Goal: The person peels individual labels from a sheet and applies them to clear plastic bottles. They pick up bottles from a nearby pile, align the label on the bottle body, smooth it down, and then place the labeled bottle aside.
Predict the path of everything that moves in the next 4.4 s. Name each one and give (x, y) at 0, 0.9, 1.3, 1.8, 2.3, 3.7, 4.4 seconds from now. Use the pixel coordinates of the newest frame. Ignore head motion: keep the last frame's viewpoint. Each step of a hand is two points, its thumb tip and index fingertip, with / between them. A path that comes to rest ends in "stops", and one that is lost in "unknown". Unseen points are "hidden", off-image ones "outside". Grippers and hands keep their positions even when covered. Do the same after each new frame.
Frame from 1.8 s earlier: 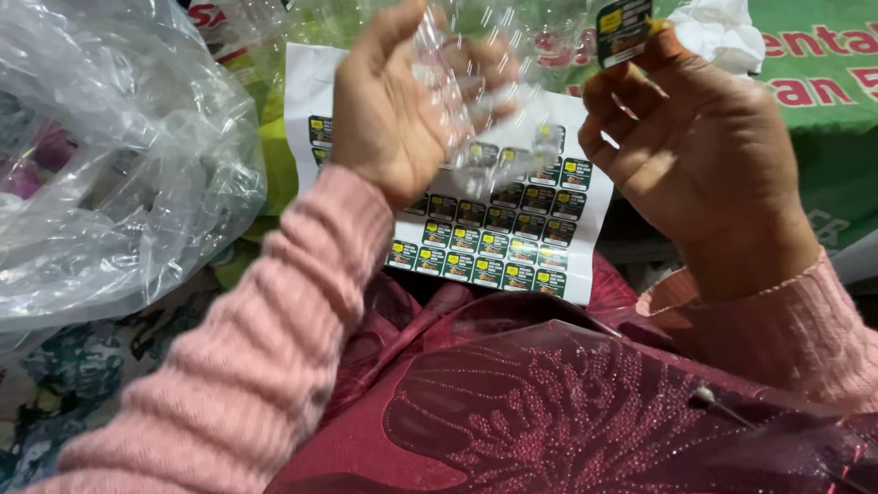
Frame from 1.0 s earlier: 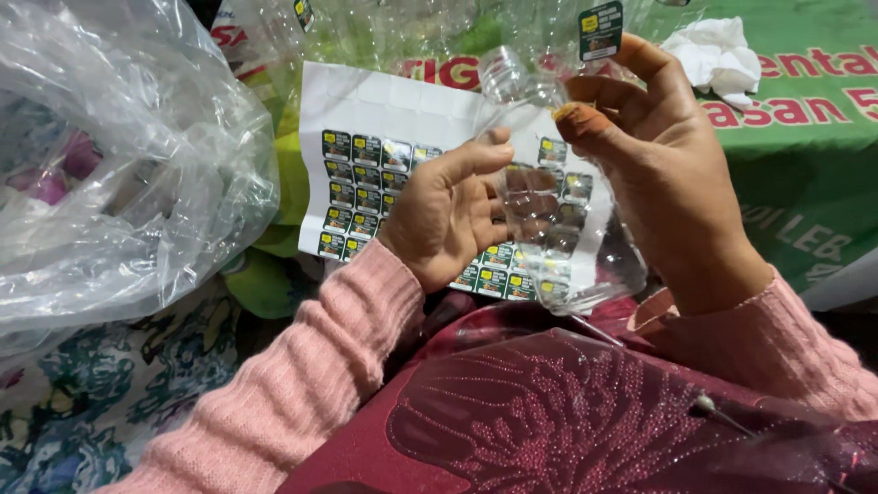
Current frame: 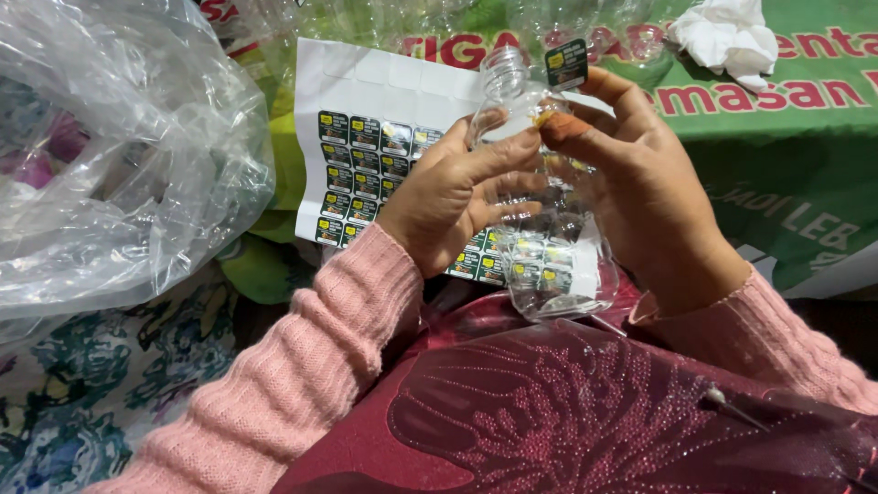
clear plastic bottle: (539, 192) (514, 202) (507, 202) (504, 205) (498, 193) (468, 162) (490, 182)
small dark green label sticker: (567, 65) (545, 75) (541, 77) (538, 85) (565, 59) (551, 94) (528, 116)
left hand: (520, 136)/(509, 115) (502, 144)/(512, 125) (499, 131)/(519, 132) (493, 131)/(518, 135) (478, 114)/(498, 121) (437, 104)/(460, 89) (475, 128)/(523, 98)
right hand: (562, 124)/(573, 68) (551, 130)/(557, 80) (541, 140)/(551, 83) (542, 139)/(553, 87) (599, 89)/(588, 83) (589, 107)/(573, 107) (557, 126)/(531, 123)

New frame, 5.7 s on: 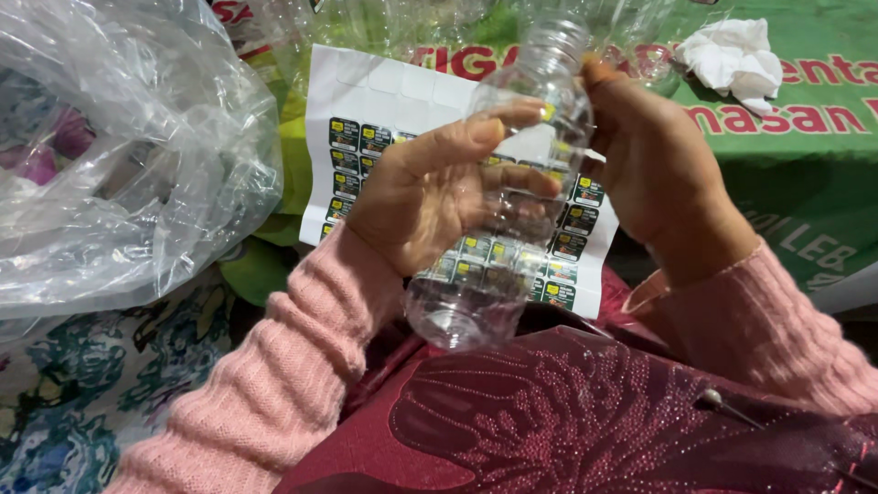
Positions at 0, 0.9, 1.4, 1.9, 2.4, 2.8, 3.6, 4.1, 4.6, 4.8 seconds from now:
clear plastic bottle: (508, 185) (499, 215) (485, 170) (480, 178) (484, 179) (484, 179) (482, 180) (480, 185) (475, 187) (473, 189)
small dark green label sticker: (558, 113) (542, 154) (556, 116) (520, 150) (521, 140) (516, 144) (515, 147) (513, 152) (507, 157) (502, 159)
left hand: (491, 133)/(552, 114) (512, 177)/(548, 150) (469, 113)/(475, 102) (482, 146)/(469, 98) (470, 116)/(481, 103) (474, 121)/(477, 104) (478, 130)/(473, 104) (487, 145)/(467, 108) (492, 145)/(468, 114) (488, 150)/(466, 115)
right hand: (600, 72)/(561, 85) (563, 146)/(551, 146) (602, 111)/(578, 117) (561, 132)/(531, 135) (564, 128)/(532, 125) (553, 133)/(523, 128) (550, 133)/(522, 133) (547, 136)/(524, 140) (541, 141)/(517, 143) (541, 148)/(518, 146)

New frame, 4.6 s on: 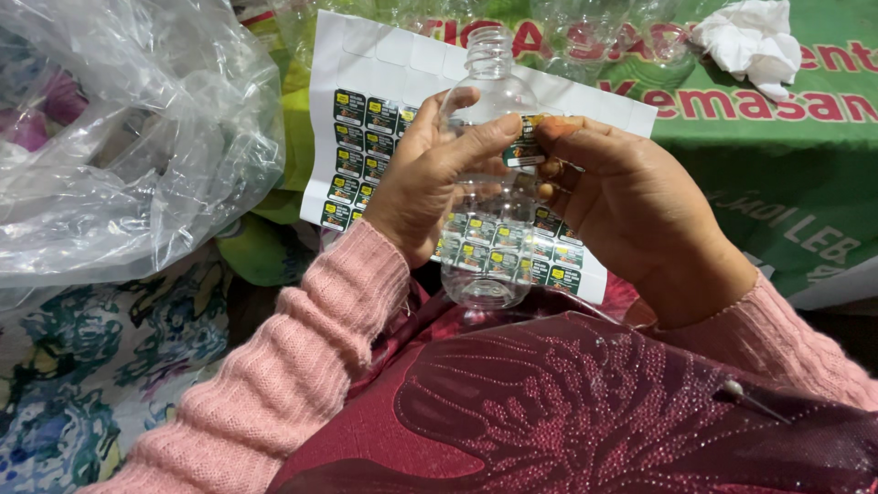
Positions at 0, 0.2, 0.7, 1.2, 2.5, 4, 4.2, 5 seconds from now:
clear plastic bottle: (487, 172) (485, 173) (478, 169) (466, 164) (477, 192) (472, 167) (477, 171) (465, 166)
small dark green label sticker: (523, 140) (518, 142) (508, 138) (483, 121) (494, 143) (479, 109) (489, 118) (495, 130)
left hand: (511, 126)/(481, 94) (505, 131)/(479, 95) (495, 127)/(471, 95) (465, 110)/(461, 97) (469, 117)/(475, 128) (426, 72)/(471, 96) (437, 78)/(468, 100) (457, 91)/(458, 87)
right hand: (560, 124)/(534, 125) (560, 132)/(536, 129) (559, 128)/(528, 126) (575, 114)/(557, 114) (525, 160)/(514, 136) (520, 148)/(513, 116) stops

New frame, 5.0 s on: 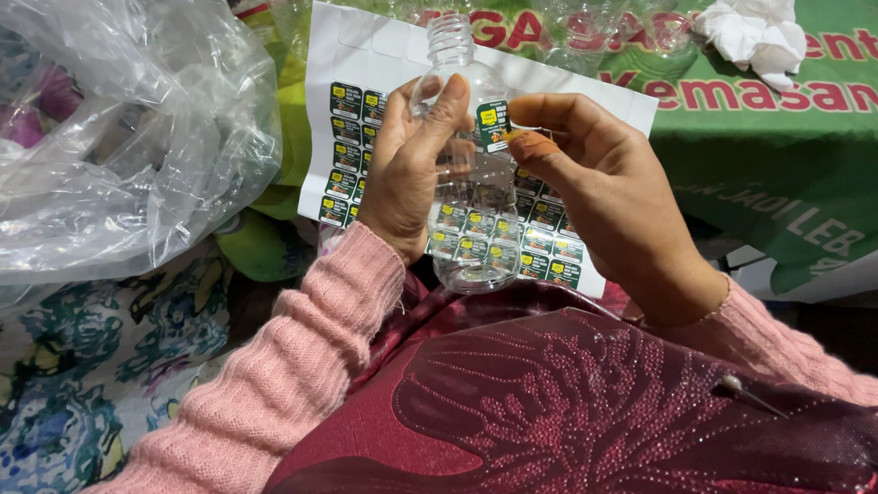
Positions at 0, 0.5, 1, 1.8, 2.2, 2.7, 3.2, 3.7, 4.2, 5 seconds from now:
clear plastic bottle: (464, 162) (478, 151) (527, 92) (535, 106) (532, 100) (530, 101) (535, 96) (535, 90) (542, 83) (543, 100)
small dark green label sticker: (494, 125) (461, 86) (482, 70) (484, 91) (485, 86) (482, 86) (487, 79) (489, 72) (494, 65) (493, 84)
left hand: (455, 85)/(456, 82) (414, 66)/(425, 74) (498, 103)/(467, 52) (479, 102)/(476, 89) (509, 100)/(471, 89) (496, 104)/(471, 95) (494, 98)/(474, 92) (501, 91)/(479, 85) (487, 77)/(476, 77) (502, 90)/(481, 89)
right hand: (523, 141)/(510, 113) (497, 181)/(495, 112) (486, 195)/(569, 52) (496, 195)/(569, 58) (491, 196)/(572, 55) (492, 198)/(573, 57) (494, 194)/(580, 56) (507, 192)/(585, 43) (516, 178)/(589, 32) (507, 190)/(578, 64)

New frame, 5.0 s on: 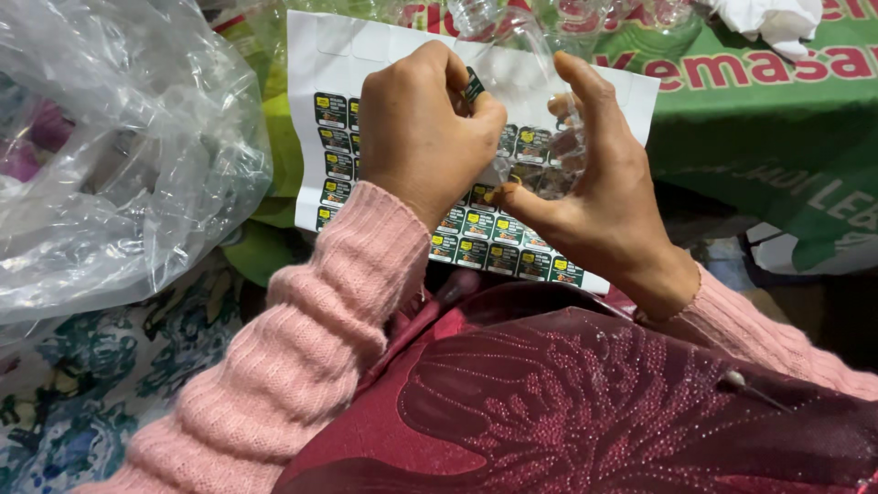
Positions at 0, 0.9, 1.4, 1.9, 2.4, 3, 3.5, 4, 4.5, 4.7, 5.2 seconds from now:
clear plastic bottle: (525, 99) (522, 102) (519, 98) (524, 99) (525, 110) (493, 183) (503, 182) (500, 182) stops
small dark green label sticker: (473, 86) (467, 83) (463, 87) (466, 83) (520, 35) (472, 121) (480, 130) (477, 125) (466, 126) (466, 130) (465, 135)
left hand: (484, 92)/(463, 92) (480, 91)/(464, 101) (461, 95)/(461, 97) (468, 98)/(466, 100) (446, 77)/(438, 60) (498, 142)/(476, 94) (516, 140)/(491, 96) (516, 143)/(477, 89) (496, 139)/(469, 97) (493, 142)/(466, 112) (502, 149)/(469, 123)
right hand: (496, 194)/(559, 60) (510, 190)/(559, 67) (505, 183)/(560, 63) (509, 183)/(562, 63) (563, 164)/(536, 87) (539, 226)/(502, 154) (538, 232)/(517, 152) (540, 224)/(517, 151) (531, 224)/(514, 153) (528, 223)/(514, 151) (530, 226)/(521, 156)

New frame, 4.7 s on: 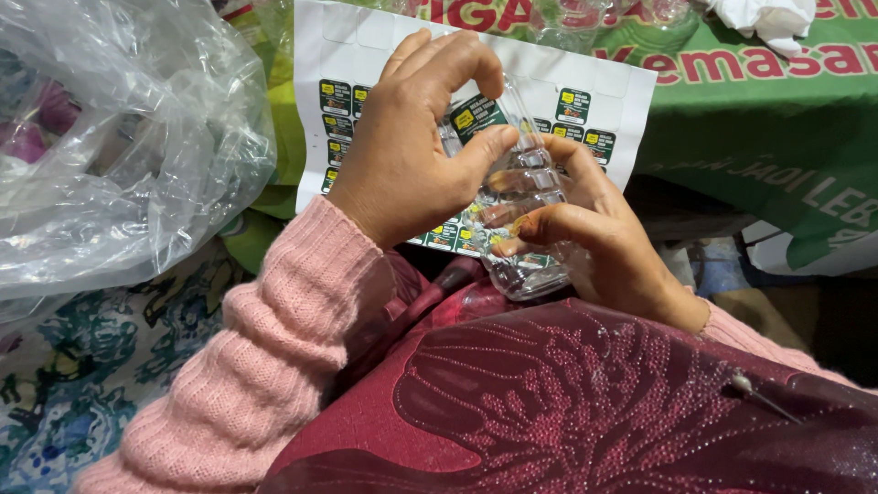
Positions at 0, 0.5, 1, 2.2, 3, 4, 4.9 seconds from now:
clear plastic bottle: (505, 172) (508, 175) (510, 176) (505, 193) (492, 125) stops
small dark green label sticker: (479, 118) (478, 123) (483, 124) (476, 149) (525, 86) (532, 105) (539, 127)
left hand: (508, 130)/(481, 98) (516, 137)/(485, 108) (511, 140)/(486, 100) (483, 129)/(472, 122) (543, 154)/(448, 36) (530, 160)/(439, 30) (544, 167)/(450, 27)
right hand: (539, 215)/(526, 142) (541, 218)/(533, 147) (539, 221)/(531, 149) (529, 225)/(523, 164) (571, 105)/(576, 70) (551, 117)/(565, 102) (569, 108)/(583, 108)

